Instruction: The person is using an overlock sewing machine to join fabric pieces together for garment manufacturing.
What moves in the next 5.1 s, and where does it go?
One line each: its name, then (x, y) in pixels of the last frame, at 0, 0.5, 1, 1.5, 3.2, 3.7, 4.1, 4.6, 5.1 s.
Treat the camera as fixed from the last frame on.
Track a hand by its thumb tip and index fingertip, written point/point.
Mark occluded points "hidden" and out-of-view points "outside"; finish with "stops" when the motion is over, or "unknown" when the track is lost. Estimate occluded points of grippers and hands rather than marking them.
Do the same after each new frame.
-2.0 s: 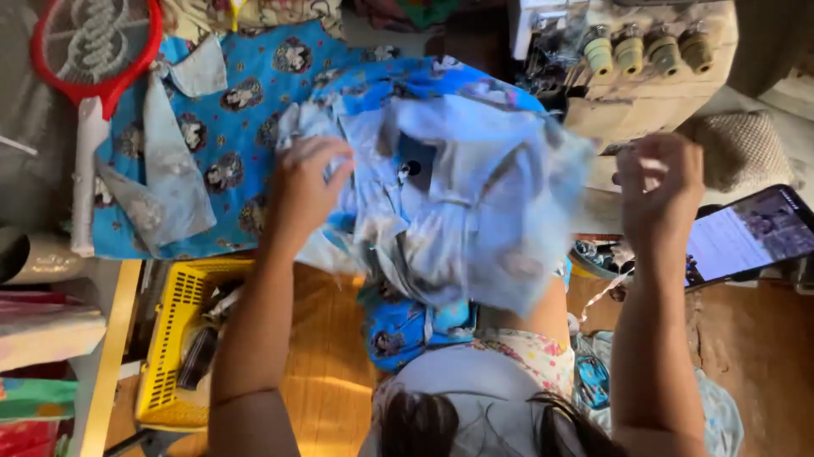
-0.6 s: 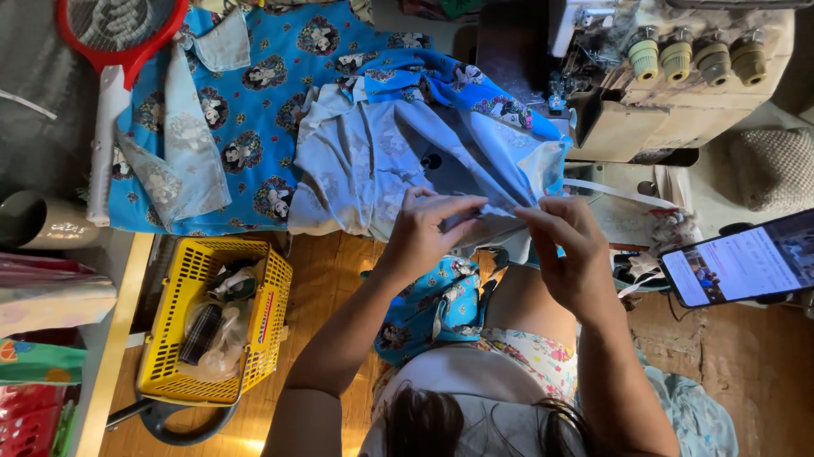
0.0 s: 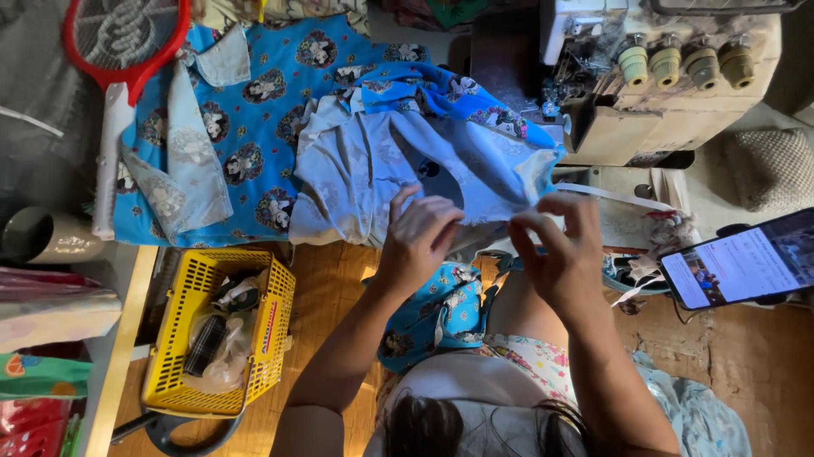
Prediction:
inside-out light blue printed garment: (426, 159) (428, 188) (420, 172) (425, 171) (466, 202) (503, 202) (559, 213) (476, 257) (435, 276)
left hand: (461, 220)/(462, 218) (561, 100)/(561, 95) (583, 158)/(568, 119) (557, 151)/(558, 136) (397, 167)/(401, 160) (330, 158)/(328, 149) (396, 176)/(376, 157) (337, 159)/(352, 166) (411, 158)/(410, 152)
right hand: (518, 219)/(516, 218) (542, 155)/(541, 158) (558, 171)/(551, 167) (550, 165)/(557, 163) (616, 192)/(636, 161) (779, 214)/(790, 187) unknown

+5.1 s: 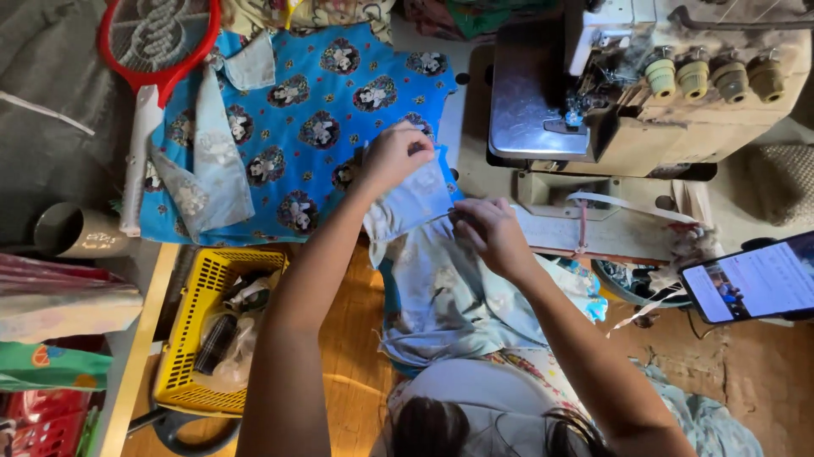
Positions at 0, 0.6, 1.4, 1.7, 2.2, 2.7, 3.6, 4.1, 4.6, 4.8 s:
inside-out light blue printed garment: (452, 273) (456, 266) (523, 250) (538, 228) (549, 197) (488, 201) (474, 191) (471, 192) (474, 173) (484, 172)
left hand: (431, 155)/(430, 149) (436, 142)/(437, 140) (604, 160)/(592, 121) (569, 132)/(573, 89) (520, 228)/(501, 218) (415, 225)/(402, 221) (609, 183)/(585, 126) (582, 161)/(575, 115) (547, 113)/(546, 89) (539, 92)/(540, 66)
right hand: (460, 225)/(453, 206) (467, 218)/(469, 198) (573, 210)/(566, 213) (591, 186)/(579, 191) (594, 182)/(591, 189) (568, 280)/(571, 271) (551, 284)/(554, 284) (538, 277)/(538, 281) (487, 237)/(488, 247) (490, 228)/(480, 226)

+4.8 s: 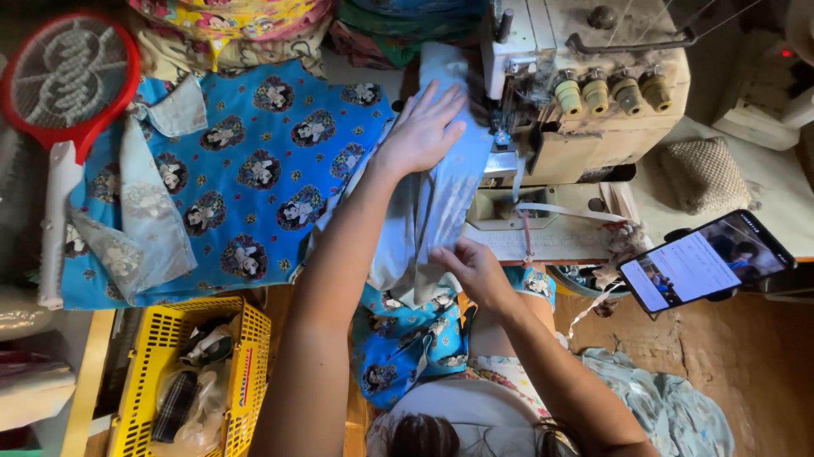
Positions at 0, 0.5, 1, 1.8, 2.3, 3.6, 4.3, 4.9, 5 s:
inside-out light blue printed garment: (426, 197) (417, 207) (392, 238) (412, 236) stops
metal presser foot with swing arm: (501, 137) (501, 137) (501, 137) (501, 137) (501, 137) (502, 132) (409, 104) (411, 92) (411, 92)
white thread strands: hidden (466, 125) (461, 198) (487, 133) (484, 128) hidden hidden (459, 137) (461, 135)
left hand: (465, 118)/(463, 92) (450, 111)/(425, 84) (447, 218)/(428, 227) (478, 131)/(456, 138) (469, 127)/(457, 122) (506, 108)/(485, 111) (490, 121)/(486, 111) (431, 141)/(428, 153) (430, 139)/(428, 148)
right hand: (437, 252)/(427, 251) (473, 264)/(475, 246) (494, 204)/(482, 192) (528, 144)/(532, 152) (531, 140)/(534, 141) outside (592, 142)/(592, 135) (694, 103)/(658, 72) (682, 93)/(644, 81)

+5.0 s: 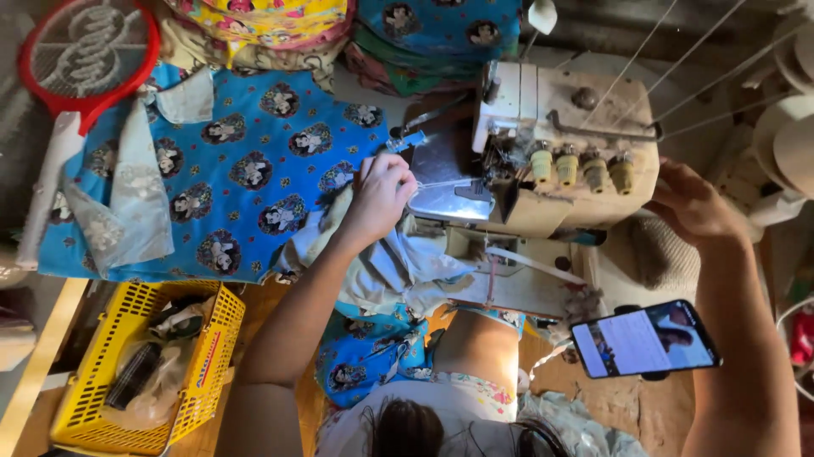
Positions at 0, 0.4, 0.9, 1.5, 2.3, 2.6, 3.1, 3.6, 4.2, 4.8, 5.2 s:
cream sewing machine front cover: (566, 212) (566, 212) (566, 212) (566, 212) (554, 209) (559, 215) (548, 230) (514, 250) stops
white thread strands: (441, 184) (439, 182) (441, 177) hidden hidden hidden hidden (457, 150) (458, 163) stops
single white looper thread: hidden hidden hidden hidden hidden hidden hidden hidden (493, 182) (490, 174) (517, 188)
left hand: (411, 183)/(408, 191) (407, 180)/(404, 185) (422, 162)/(421, 156) (413, 177)/(437, 171) (475, 176)/(476, 166) (478, 176)/(478, 167) (468, 170)/(466, 169) (434, 143)/(438, 146) (448, 154)/(448, 150) (456, 160)/(457, 153) (447, 154)/(445, 149)
right hand: (646, 188)/(617, 168) (640, 166)/(623, 168) (681, 178)/(668, 173) (485, 238)/(486, 201) (501, 201)/(602, 189) (518, 205)/(605, 192) (521, 208)/(593, 197) (488, 274)/(528, 240) (482, 186)/(489, 198) (484, 180)/(486, 176) (517, 203)/(523, 194)

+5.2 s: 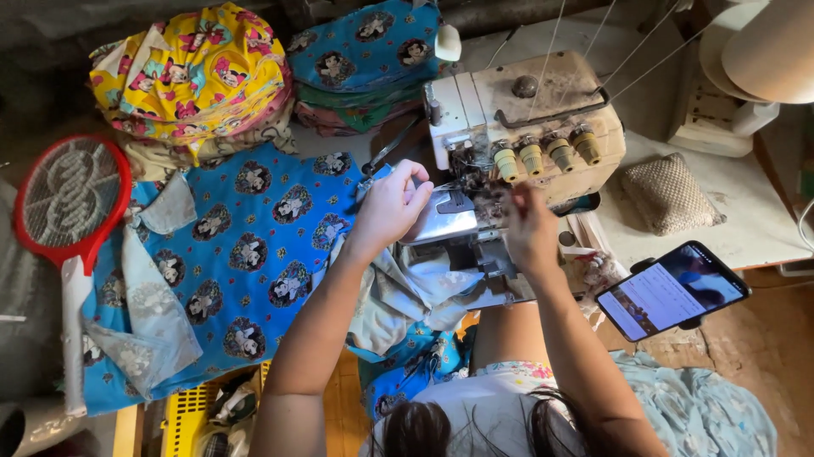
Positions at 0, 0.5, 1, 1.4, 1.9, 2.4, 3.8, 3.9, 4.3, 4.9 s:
white thread strands: (445, 185) (440, 185) (420, 194) (404, 194) (421, 190) stops
single white looper thread: (506, 192) (508, 199) (549, 210) (565, 220) (546, 265) (483, 249) (471, 196) (470, 194) (471, 191) (472, 182)
left hand: (429, 188)/(425, 183) (421, 176)/(409, 190) (396, 206)/(376, 223) (353, 208)/(333, 190) (505, 270)/(508, 258) (488, 250)/(478, 249) (447, 266)/(421, 230) (446, 265)/(421, 231) (442, 263)/(421, 232) (438, 263)/(419, 235)
right hand: (512, 205)/(514, 196) (513, 196)/(514, 200) (577, 195)/(580, 194) (631, 195)/(634, 201) (593, 259)/(584, 236) (478, 265)/(488, 213) (470, 195)/(477, 195) (469, 194)/(477, 195) (469, 191)/(480, 194) (470, 188)/(471, 196)

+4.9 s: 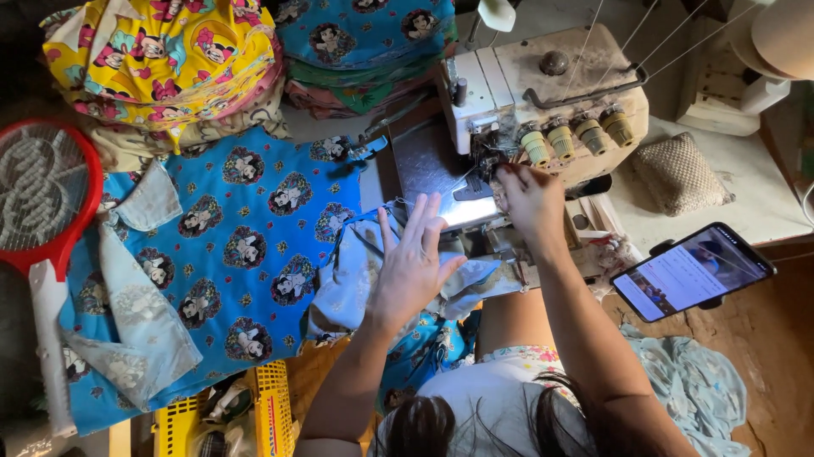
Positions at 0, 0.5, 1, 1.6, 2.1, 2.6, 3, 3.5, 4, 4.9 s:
single white looper thread: (497, 169) (546, 194) (519, 198) (564, 208) (593, 243) (516, 230) (532, 216) (520, 183) (495, 178) (501, 178)
left hand: (468, 257)/(448, 227) (481, 230)/(480, 198) (501, 217)/(498, 207) (495, 210)/(499, 205) (560, 242)/(555, 239) (526, 224)/(502, 232) (533, 219)/(530, 206) (463, 168)/(459, 156) (466, 181)/(464, 168) (459, 181)/(456, 184)
right hand: (496, 175)/(495, 184) (556, 200)/(554, 200) (522, 203)/(525, 196) (587, 203)/(582, 207) (629, 240)/(645, 196) (521, 229)/(523, 231) (518, 227)/(517, 217) (518, 184)/(518, 183) (496, 182)/(496, 180) (504, 177)/(503, 173)

